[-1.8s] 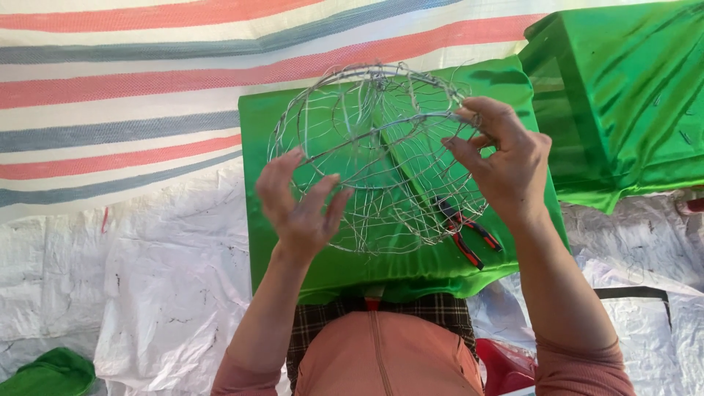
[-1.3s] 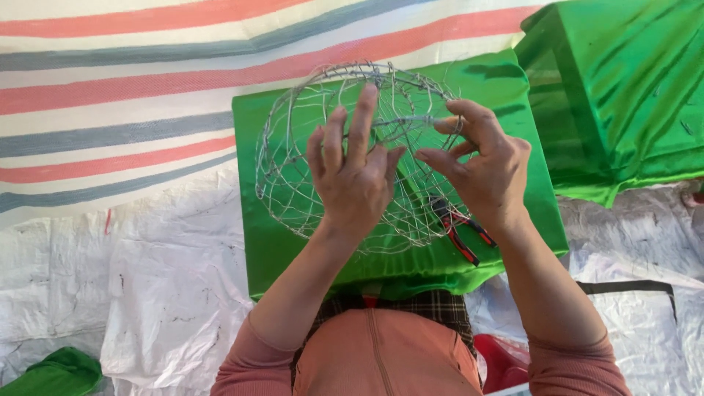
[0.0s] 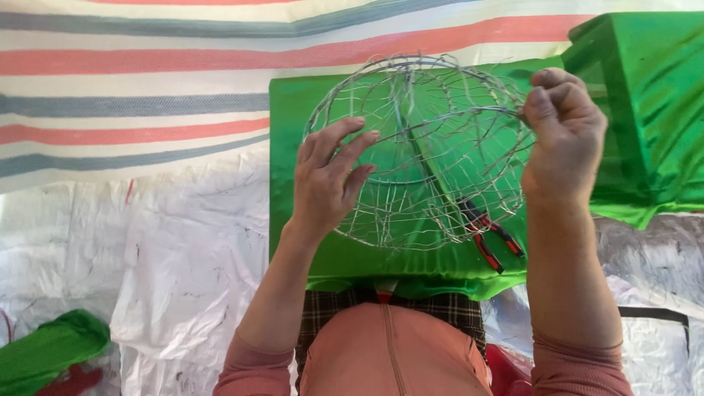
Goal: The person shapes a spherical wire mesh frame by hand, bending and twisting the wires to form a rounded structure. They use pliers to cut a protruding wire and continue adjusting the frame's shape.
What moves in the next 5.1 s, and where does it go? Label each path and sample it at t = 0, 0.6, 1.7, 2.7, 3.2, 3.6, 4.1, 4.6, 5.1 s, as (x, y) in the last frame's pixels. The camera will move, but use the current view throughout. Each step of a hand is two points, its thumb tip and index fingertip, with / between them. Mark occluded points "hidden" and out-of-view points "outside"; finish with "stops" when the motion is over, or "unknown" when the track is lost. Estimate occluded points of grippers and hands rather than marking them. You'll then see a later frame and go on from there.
spherical wire mesh frame: (416, 152) (417, 149) (421, 152) (431, 155) (417, 156) (417, 155) (419, 154) (408, 149) (410, 145)
red and black pliers: (484, 230) (484, 230) (484, 230) (476, 243) (516, 208) (565, 244) (512, 210) (524, 177) (520, 180)
left hand: (376, 162)/(375, 135) (498, 123)/(502, 116) (485, 102)/(513, 100) (502, 88)/(501, 89) (478, 91)/(476, 81) (464, 118)/(475, 99) (467, 111)/(483, 105) (466, 107)/(478, 105) (473, 107)/(486, 108)
right hand: (529, 95)/(529, 109) (523, 101)/(523, 122) (582, 168)/(584, 163) (485, 262)/(488, 262) (510, 228)/(516, 228) (572, 277)/(554, 258) (533, 258)/(475, 196) (542, 215)/(488, 181) (544, 225)/(529, 210)

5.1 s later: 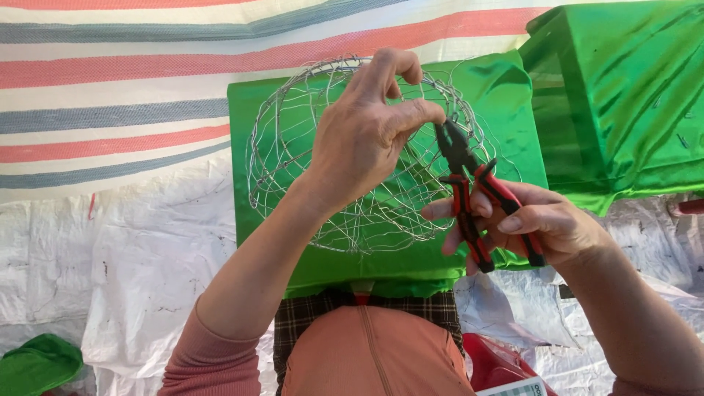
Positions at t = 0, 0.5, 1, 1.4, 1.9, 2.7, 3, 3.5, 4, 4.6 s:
red and black pliers: (475, 187) (481, 175) (468, 175) (492, 193) (522, 154) (517, 131) (509, 133) (514, 136) (512, 139) (515, 143)
left hand: (426, 113)/(438, 113) (422, 124)/(426, 94) (421, 131)/(439, 97) (424, 132)/(444, 83) (435, 136)/(421, 121) (464, 171)/(426, 132) (449, 148)/(425, 147) (457, 148)/(423, 162) (455, 149)/(429, 165) (459, 149)/(432, 159)
right hand: (501, 230)/(488, 215) (499, 195)/(456, 185) (472, 212)/(494, 223) (501, 241)/(487, 239) (529, 196)/(539, 173) (579, 161)/(535, 140) (573, 172)/(522, 139) (589, 175)/(537, 166) (577, 172)/(519, 173) (568, 168)/(548, 169)

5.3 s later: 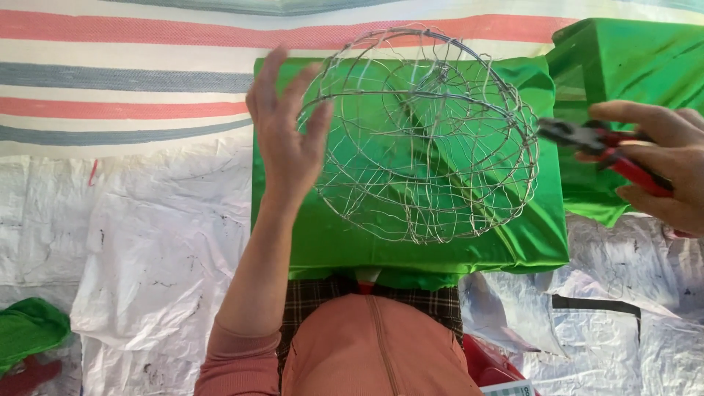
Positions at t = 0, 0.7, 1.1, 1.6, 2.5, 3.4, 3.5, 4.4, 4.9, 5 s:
spherical wire mesh frame: (420, 134) (437, 144) (437, 146) (438, 152) (431, 146) (438, 144) (440, 145) (438, 141) (466, 152) (464, 147)
red and black pliers: (603, 145) (511, 192) (512, 198) stops
left hand: (328, 100)/(316, 66) (333, 178)/(303, 147) (345, 200)/(307, 174) (393, 246)/(383, 225) (409, 236)/(398, 227) (360, 236)/(363, 225) (365, 238)/(366, 225) (318, 207)/(284, 184) (319, 126)/(340, 119) (294, 133)/(303, 90)
right hand: (626, 189)/(587, 159) (496, 208)/(519, 205) (472, 260)/(478, 251) (463, 246)/(469, 239) (455, 223)/(522, 216) (467, 219)/(526, 202) (469, 220)/(522, 202) (489, 224)/(529, 191) (603, 188)/(568, 168) (631, 203)/(586, 170)

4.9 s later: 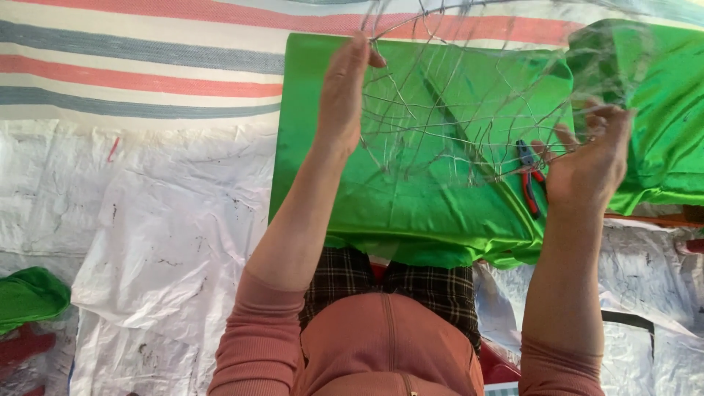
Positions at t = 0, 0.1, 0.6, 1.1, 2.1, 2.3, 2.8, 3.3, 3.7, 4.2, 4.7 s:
spherical wire mesh frame: (497, 82) (498, 68) (420, 139) (415, 124) (415, 116) (413, 116) (412, 113) (412, 114) (415, 117) (427, 96) (438, 91)
left hand: (361, 44)/(378, 50) (341, 41)/(349, 14) (323, 160)/(301, 121) (319, 133)/(315, 111) (392, 206)/(362, 180) (395, 204)/(357, 181) (389, 188)/(366, 174) (371, 179)/(370, 176) (364, 217)/(364, 198) (404, 165)/(415, 150) (398, 187)/(406, 170)
right hand: (630, 119)/(594, 110) (660, 123)/(613, 105) (474, 162)/(479, 140) (495, 127)/(503, 110) (444, 182)/(445, 182) (401, 190)/(405, 184) (389, 179)/(392, 176) (400, 179)/(404, 171) (463, 196)/(492, 178) (444, 214)/(458, 200) (444, 190)/(435, 186)

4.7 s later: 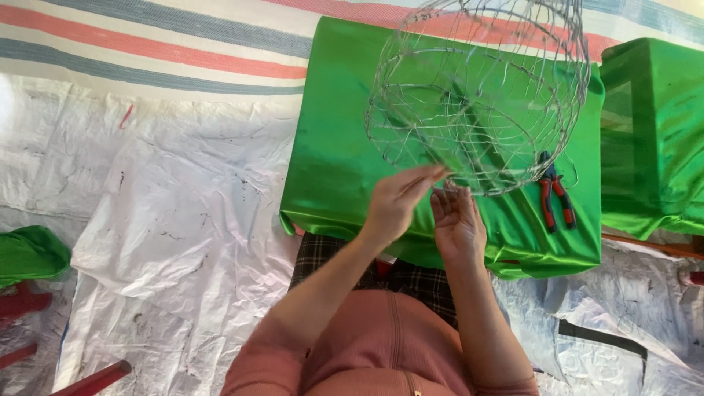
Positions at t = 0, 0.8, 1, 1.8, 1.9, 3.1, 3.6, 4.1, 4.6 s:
spherical wire mesh frame: (479, 90) (479, 116) (464, 115) (453, 126) (451, 127) (415, 109) (427, 110) (443, 96) (436, 107)
left hand: (428, 184)/(438, 168) (430, 202)/(434, 212) (415, 202)/(419, 207) (365, 164)/(341, 138) (367, 166)/(342, 142) (368, 188)/(337, 168) (346, 155)/(306, 123) (389, 113)/(347, 60) (403, 159)/(373, 113)
right hand: (469, 193)/(459, 188) (432, 201)/(425, 202) (432, 203)/(427, 203) (569, 203)/(579, 186) (574, 187)/(593, 170) (531, 122)/(519, 104) (507, 172)/(525, 153) (553, 125)/(542, 122) (543, 91)/(548, 80)

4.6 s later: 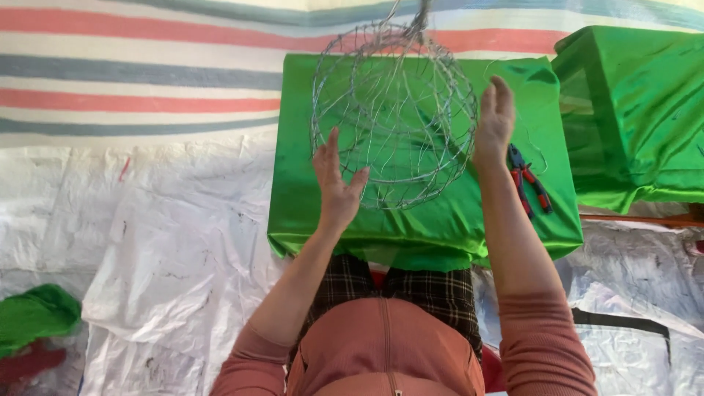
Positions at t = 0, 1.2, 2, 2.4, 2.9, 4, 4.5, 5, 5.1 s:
left hand: (368, 168)/(333, 130) (372, 198)/(358, 175) (394, 197)/(391, 190) (396, 191)/(397, 187) (347, 193)/(353, 181) (378, 210)/(352, 180) (385, 218)/(377, 200) (387, 211)/(387, 196) (390, 210)/(389, 195)
right hand: (488, 88)/(491, 78) (394, 187)/(411, 176) (382, 175)/(400, 173) (389, 164)/(409, 179) (386, 166)/(406, 179) (391, 167)/(407, 167) (428, 209)/(431, 203) (405, 209)/(424, 193) (399, 210)/(422, 192)

